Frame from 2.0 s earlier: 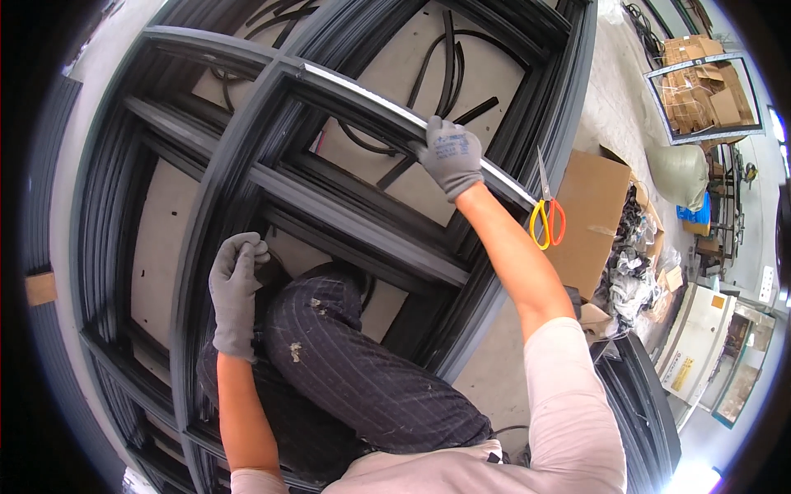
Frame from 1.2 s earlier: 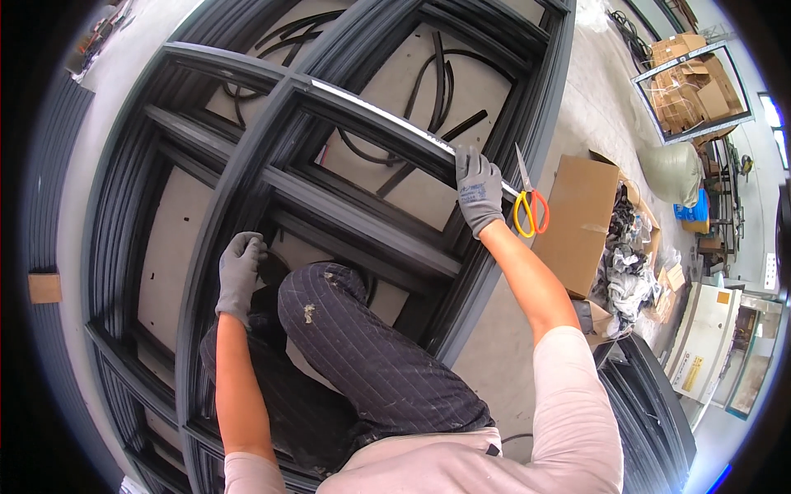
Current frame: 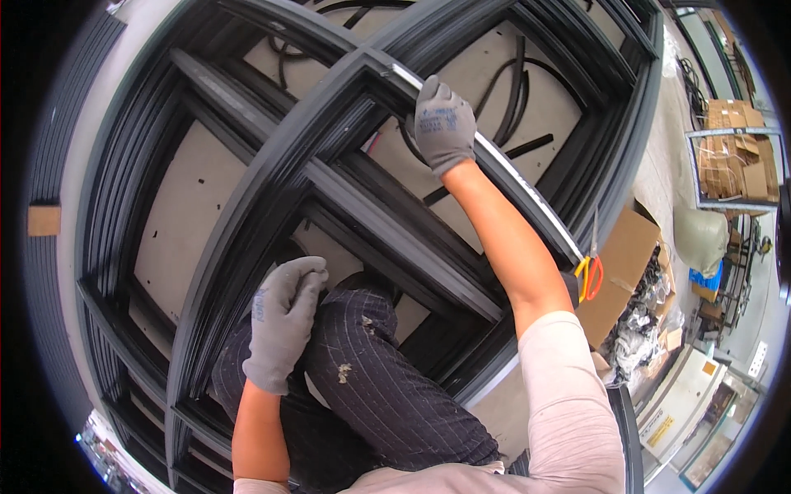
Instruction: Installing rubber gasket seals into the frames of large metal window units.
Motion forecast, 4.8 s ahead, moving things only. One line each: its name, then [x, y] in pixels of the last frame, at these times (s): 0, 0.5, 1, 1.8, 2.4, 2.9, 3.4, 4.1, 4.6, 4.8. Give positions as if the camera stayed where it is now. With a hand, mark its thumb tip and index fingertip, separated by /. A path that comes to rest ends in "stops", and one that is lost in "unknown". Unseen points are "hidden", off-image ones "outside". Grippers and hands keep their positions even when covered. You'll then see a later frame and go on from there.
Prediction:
short black rubber gasket strip: hidden hidden hidden hidden hidden [360, 351] [360, 351] [419, 309] [387, 303] [380, 309]
left hand: [314, 279]/[320, 265] [441, 493]/[477, 461] unknown
right hand: [429, 103]/[438, 85] [363, 122]/[383, 101] [439, 326]/[448, 308] [581, 258]/[593, 248] [580, 213]/[583, 208] [571, 243]/[578, 230] [566, 254]/[578, 242] [404, 295]/[412, 286] [387, 319]/[401, 316] [397, 327]/[409, 318]

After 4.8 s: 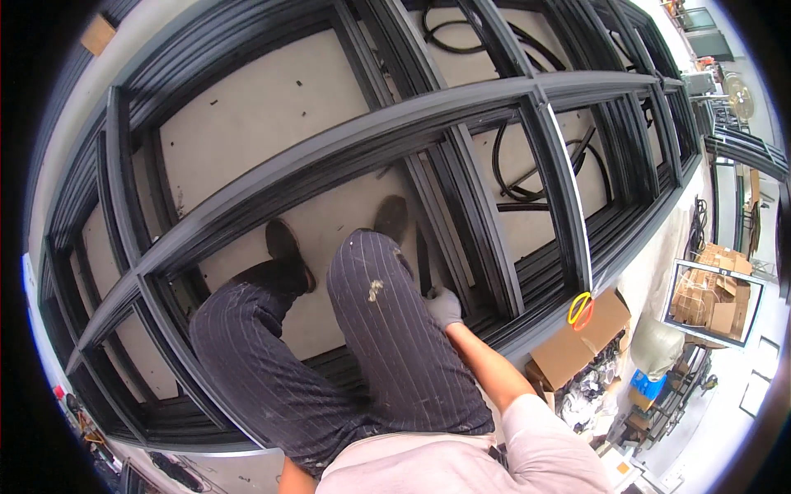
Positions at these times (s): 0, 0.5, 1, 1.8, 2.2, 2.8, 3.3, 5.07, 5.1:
scissors with yellow and orange handles: [587, 301] [587, 301] [587, 301] [584, 282] [589, 282] [299, 364] [344, 383] [417, 413] [417, 413]
short black rubber gasket strip: [425, 272] [427, 290] [307, 419] [259, 435] [236, 442] [227, 458] [224, 437] [217, 443] [218, 441]
left hand: [286, 403]/[292, 399] [210, 388]/[215, 371] [418, 431]/[423, 399] [288, 413]/[281, 385] [251, 425]/[245, 401] [240, 439]/[227, 415] [293, 410]/[298, 398] [274, 417]/[276, 403] [274, 418]/[273, 402]
right hand: [418, 299]/[428, 297] [455, 273]/[480, 289] [270, 382]/[294, 365] [572, 286]/[585, 279] [578, 283]/[580, 280] [310, 409]/[295, 361] [345, 424]/[331, 384] [408, 454]/[401, 423] [405, 454]/[400, 423]

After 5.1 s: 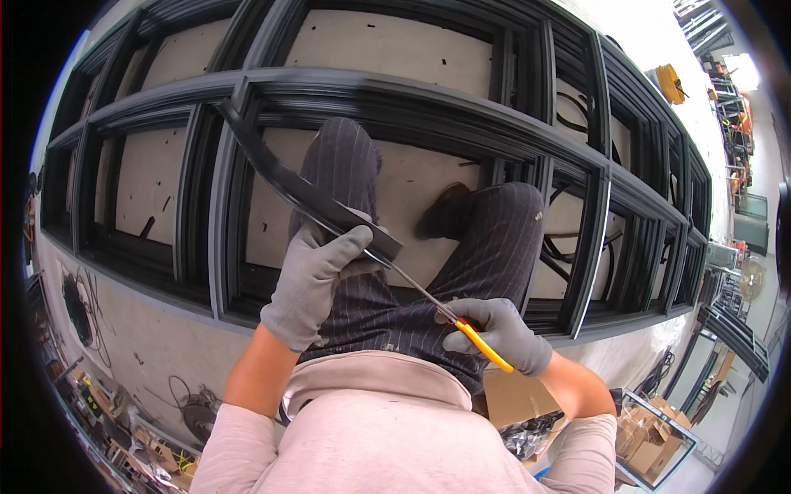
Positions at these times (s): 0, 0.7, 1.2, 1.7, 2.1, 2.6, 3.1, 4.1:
scissors with yellow and orange handles: [456, 321] [424, 315] [388, 302] [374, 300] [402, 312] [434, 241] [490, 254] [459, 310]
short black rubber gasket strip: [309, 196] [260, 234] [253, 223] [268, 203] [271, 199] [303, 216] [303, 206] [292, 202]
left hand: [362, 230]/[365, 221] [326, 224]/[308, 190] [302, 208]/[289, 178] [297, 204]/[300, 186] [285, 200]/[302, 188] [349, 230]/[346, 212] [344, 213]/[344, 199] [340, 224]/[342, 209]
right hand: [441, 348]/[440, 321] [412, 343]/[406, 311] [367, 328]/[367, 293] [350, 310]/[356, 286] [381, 308]/[391, 292] [393, 263]/[405, 219] [466, 260]/[482, 233] [450, 337]/[439, 316]

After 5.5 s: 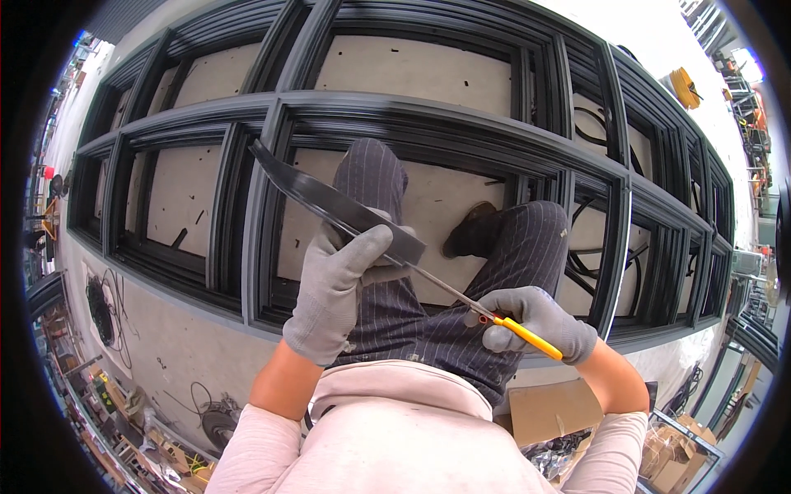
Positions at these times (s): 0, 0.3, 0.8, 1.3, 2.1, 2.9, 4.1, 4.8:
scissors with yellow and orange handles: [489, 316] [487, 318] [510, 257] [569, 296] [617, 138] [427, 330] [422, 334] [455, 328]
short black rubber gasket strip: [334, 206] [335, 206] [375, 219] [407, 243] [376, 171] [325, 179] [327, 180] [368, 184]
left hand: [384, 233]/[386, 221] [388, 235]/[390, 223] [428, 249]/[438, 234] [411, 249]/[416, 208] [370, 236]/[386, 237] [347, 191]/[357, 184] [349, 193]/[360, 185] [376, 219]/[388, 217]
right hand: [478, 344]/[472, 323] [473, 350]/[474, 330] [484, 276]/[480, 251] [535, 307]/[544, 276] [612, 136]/[600, 125] [417, 340]/[408, 331] [409, 349]/[404, 336] [445, 354]/[443, 336]

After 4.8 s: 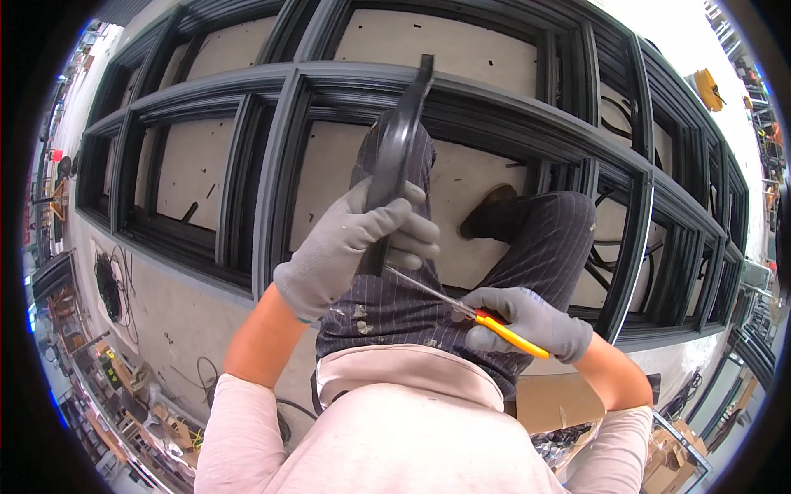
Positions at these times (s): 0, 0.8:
short black rubber gasket strip: [394, 158] [410, 166]
left hand: [403, 197]/[414, 195] [419, 211]/[431, 214]

